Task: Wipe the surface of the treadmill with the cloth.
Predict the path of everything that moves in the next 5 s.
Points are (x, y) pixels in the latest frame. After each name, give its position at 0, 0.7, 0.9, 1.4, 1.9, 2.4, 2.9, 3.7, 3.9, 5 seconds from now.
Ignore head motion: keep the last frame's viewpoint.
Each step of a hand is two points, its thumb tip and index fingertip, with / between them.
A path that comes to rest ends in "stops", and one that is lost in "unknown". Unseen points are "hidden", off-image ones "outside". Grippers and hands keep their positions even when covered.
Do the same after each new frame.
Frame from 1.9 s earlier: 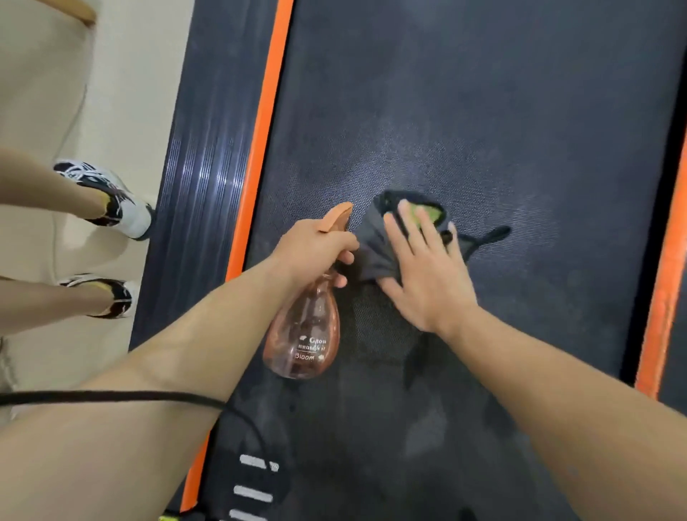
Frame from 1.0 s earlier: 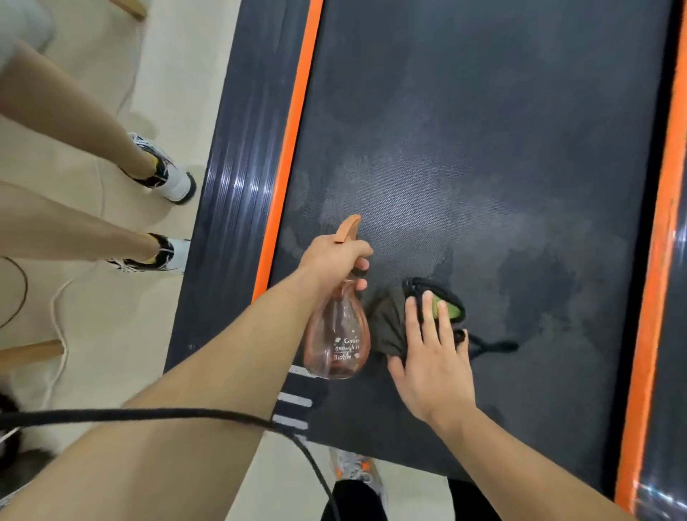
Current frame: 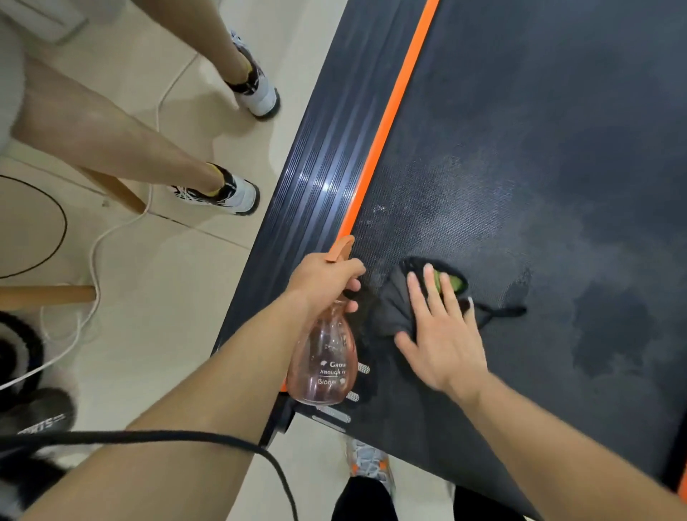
pink translucent spray bottle: (326, 344) (322, 306) (335, 301) (389, 320) (430, 297) (395, 279) (422, 268) (480, 347) (485, 363) (460, 317)
dark gray and green cloth: (423, 299) (409, 198) (441, 196) (460, 379) (458, 382) (528, 142) (534, 146) (522, 366) (521, 380) (510, 350)
left hand: (360, 270)/(359, 270) (351, 230)/(351, 207) (371, 232)/(370, 223) (441, 270)/(439, 275) (479, 243)/(472, 249) (442, 219)/(439, 225) (469, 211)/(465, 211) (555, 313)/(548, 316) (555, 328)/(552, 330) (516, 265)/(512, 267)
right hand: (398, 329)/(417, 272) (397, 230)/(395, 174) (419, 223)/(438, 173) (445, 423)/(449, 356) (447, 421)/(450, 360) (494, 162)/(530, 120) (504, 176)/(529, 124) (491, 393)/(528, 344) (484, 405)/(527, 359) (495, 386)/(498, 324)

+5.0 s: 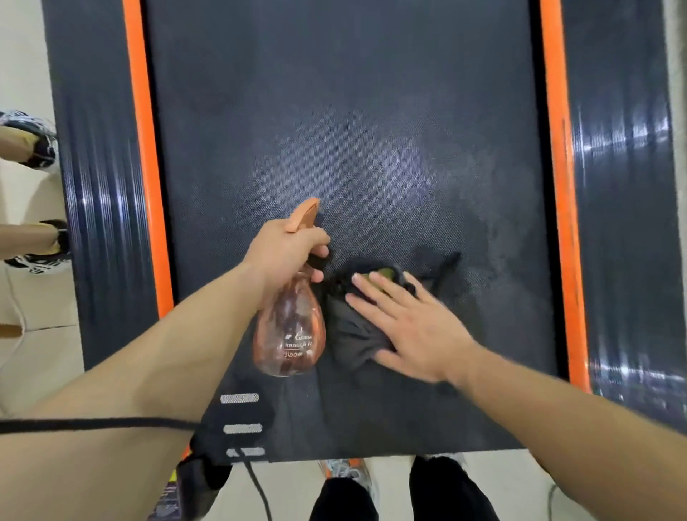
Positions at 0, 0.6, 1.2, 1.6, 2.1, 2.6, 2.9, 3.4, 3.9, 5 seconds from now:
pink translucent spray bottle: (292, 315) (376, 335) (430, 334) (399, 303) (400, 295) (372, 339) (366, 408) (380, 460) (403, 467) (358, 404)
dark gray and green cloth: (374, 314) (464, 318) (486, 336) (497, 175) (487, 185) (492, 203) (474, 359) (477, 400) (467, 460) (506, 341)
left hand: (326, 237)/(323, 241) (422, 260)/(417, 258) (483, 263)/(476, 270) (442, 228)/(434, 233) (451, 218)/(441, 220) (433, 262)/(424, 260) (445, 343)/(429, 328) (458, 398)/(443, 394) (482, 422)/(471, 425) (417, 345)/(406, 349)
right hand: (374, 355)/(352, 296) (442, 351)/(471, 294) (453, 369)/(485, 310) (468, 205)/(509, 153) (462, 215)/(503, 162) (460, 228)/(504, 180) (445, 390)/(486, 342) (437, 425)/(474, 380) (457, 498)/(476, 454) (468, 347)/(505, 310)

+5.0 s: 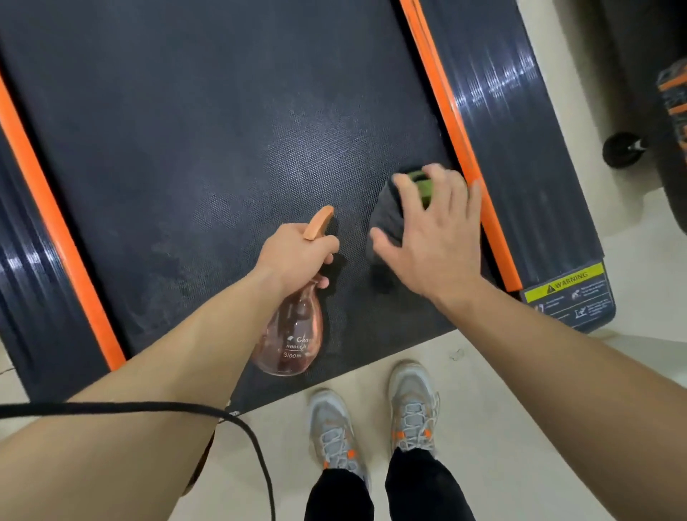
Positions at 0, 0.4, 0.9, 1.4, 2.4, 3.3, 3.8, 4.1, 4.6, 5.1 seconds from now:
pink translucent spray bottle: (294, 316) (300, 289) (306, 300) (301, 356) (273, 397) (244, 352) (251, 377) (274, 410) (276, 425) (232, 405)
dark gray and green cloth: (412, 215) (410, 157) (424, 201) (445, 314) (388, 328) (334, 172) (330, 217) (378, 318) (379, 331) (241, 207)
left hand: (333, 244)/(328, 255) (337, 217)/(334, 228) (357, 231)/(349, 240) (360, 280)/(353, 289) (326, 324)/(318, 333) (272, 277)/(271, 285) (276, 298)/(276, 306) (293, 326)/(291, 329) (280, 338)/(276, 354) (233, 318)/(224, 320)
right hand: (380, 231)/(406, 188) (363, 178)/(379, 124) (377, 217)/(397, 168) (399, 346)/(391, 298) (364, 366)/(368, 306) (307, 188)/(321, 140) (307, 239)/(313, 190) (365, 345)/(365, 296) (369, 359)/(366, 310) (220, 220)/(212, 178)

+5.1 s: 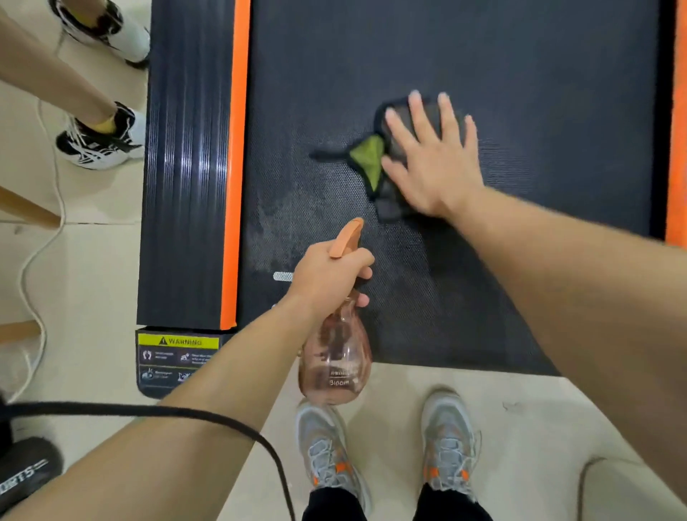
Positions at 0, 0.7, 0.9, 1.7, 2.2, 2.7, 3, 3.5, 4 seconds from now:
pink translucent spray bottle: (337, 339) (293, 345) (290, 365) (250, 350) (202, 367) (224, 420) (248, 413) (217, 415) (219, 428)
dark gray and green cloth: (410, 156) (403, 226) (400, 318) (339, 159) (298, 196) (347, 317) (354, 317) (310, 317) (337, 319)
left hand: (369, 256)/(366, 253) (330, 266)/(332, 271) (329, 285)/(326, 292) (274, 260)/(273, 248) (249, 275)/(255, 269) (262, 327)/(255, 321) (257, 327)/(262, 305) (234, 321)/(236, 328) (256, 339)/(258, 331)
right hand: (387, 159)/(396, 117) (380, 238)/(392, 193) (376, 338)/(385, 288) (309, 163)/(322, 120) (272, 206)/(275, 160) (328, 344)/(321, 295) (329, 341)/(330, 292) (288, 346)/(274, 299) (322, 337)/(320, 291)

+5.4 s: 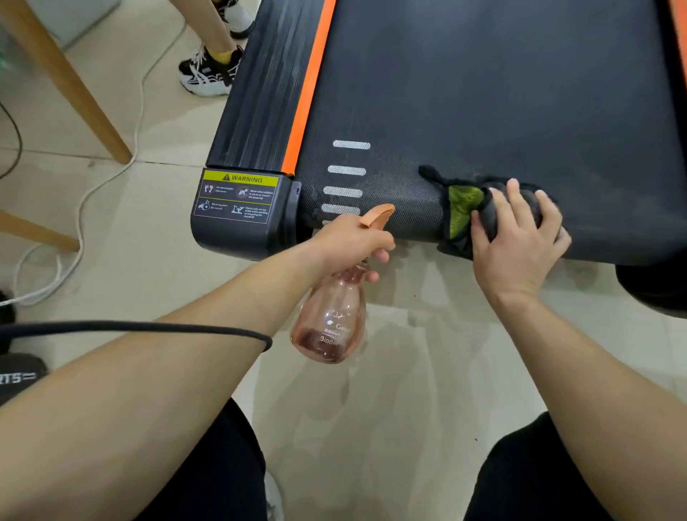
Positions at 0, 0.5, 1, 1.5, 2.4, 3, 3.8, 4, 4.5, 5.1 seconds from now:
pink translucent spray bottle: (335, 305) (309, 313) (243, 290) (237, 271) (227, 294) (274, 335) (256, 305) (255, 299) (276, 298) (402, 275)
dark gray and green cloth: (494, 215) (471, 215) (362, 204) (350, 201) (348, 219) (393, 231) (351, 208) (362, 227) (385, 229) (485, 242)
left hand: (388, 245)/(384, 243) (356, 253)/(352, 256) (291, 223)/(289, 224) (271, 202)/(273, 194) (274, 224)/(276, 223) (312, 266)/(307, 269) (288, 228)/(289, 226) (284, 219)/(284, 219) (313, 218)/(316, 211) (470, 221)/(480, 216)
right hand: (483, 212)/(499, 194) (460, 210)/(476, 190) (329, 213)/(336, 177) (324, 212)/(335, 167) (340, 226)/(318, 197) (399, 237)/(379, 208) (324, 211)/(318, 172) (364, 241)/(339, 213) (391, 236)/(364, 209) (485, 242)/(481, 200)

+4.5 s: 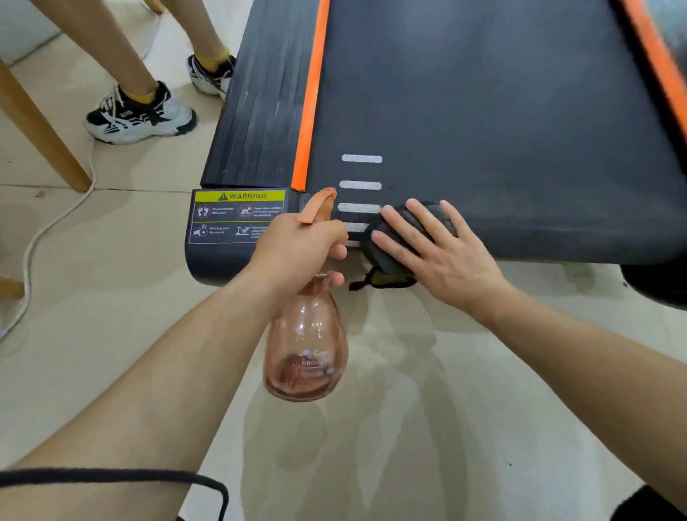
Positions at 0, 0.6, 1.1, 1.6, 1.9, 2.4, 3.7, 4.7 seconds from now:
pink translucent spray bottle: (307, 329) (450, 290) (511, 307) (560, 306) (546, 285) (491, 279) (386, 346) (410, 283)
dark gray and green cloth: (408, 243) (512, 250) (588, 344) (595, 341) (634, 326) (626, 220) (552, 235) (500, 225)
left hand: (343, 233)/(347, 225) (517, 226)/(529, 219) (593, 259)/(580, 263) (650, 265)/(639, 266) (645, 235)/(622, 236) (567, 212)/(573, 195) (457, 293)/(458, 282) (485, 212)/(474, 188)
right hand: (414, 249)/(385, 223) (510, 250)/(505, 207) (612, 351)/(623, 309) (607, 349)/(615, 307) (646, 325)/(677, 291) (595, 177)/(627, 171) (540, 226)/(553, 195) (455, 222)/(473, 189)

